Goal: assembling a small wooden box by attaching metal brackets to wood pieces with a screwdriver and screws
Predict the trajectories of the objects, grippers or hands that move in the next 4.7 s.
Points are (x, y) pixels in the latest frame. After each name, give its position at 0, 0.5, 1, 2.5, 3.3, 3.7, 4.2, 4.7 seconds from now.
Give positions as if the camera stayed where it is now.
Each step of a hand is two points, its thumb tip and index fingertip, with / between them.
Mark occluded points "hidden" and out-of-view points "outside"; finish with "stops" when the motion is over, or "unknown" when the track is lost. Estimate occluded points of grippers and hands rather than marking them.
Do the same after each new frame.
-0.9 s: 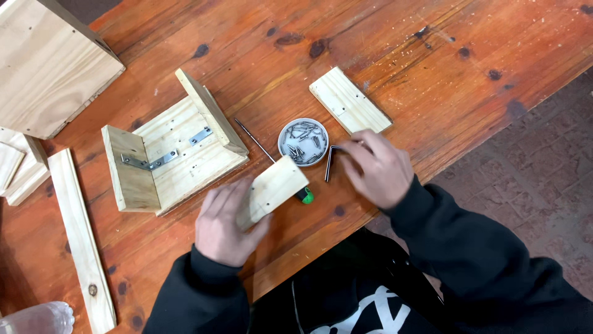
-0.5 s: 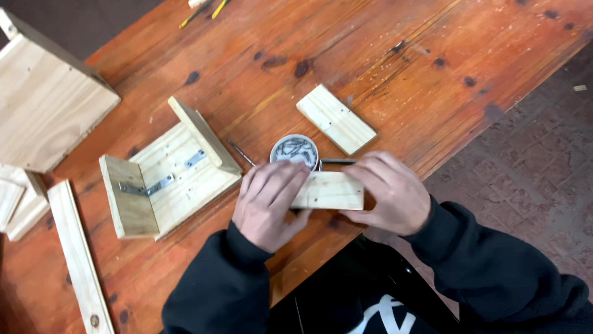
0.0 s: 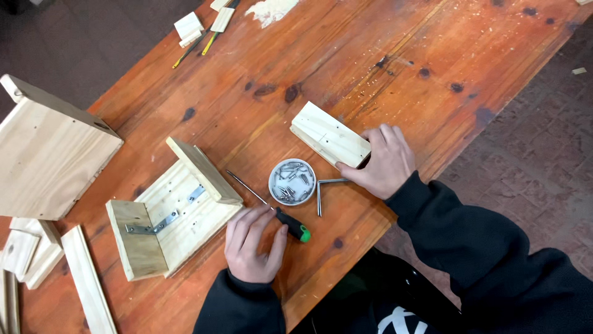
screwdriver with black and green handle: (271, 208) (271, 208) (271, 208) (271, 208) (271, 208) (257, 226) (231, 210) (129, 297)
U-shaped wooden box assembly with metal brackets: (174, 213) (174, 213) (174, 213) (174, 213) (171, 212) (174, 215) (193, 258) (200, 273)
left hand: (282, 223)/(275, 211) (277, 220)/(275, 219) (277, 220)/(276, 221) (278, 221)/(277, 225) (213, 219)/(190, 209) (219, 219)/(202, 207) (245, 271)/(223, 250) (240, 281)/(221, 276)
right hand: (339, 166)/(364, 143) (334, 168)/(358, 139) (330, 167)/(357, 135) (334, 166)/(357, 139) (286, 242)/(287, 222) (292, 237)/(296, 222) (284, 199)/(290, 184) (178, 254)/(161, 223)

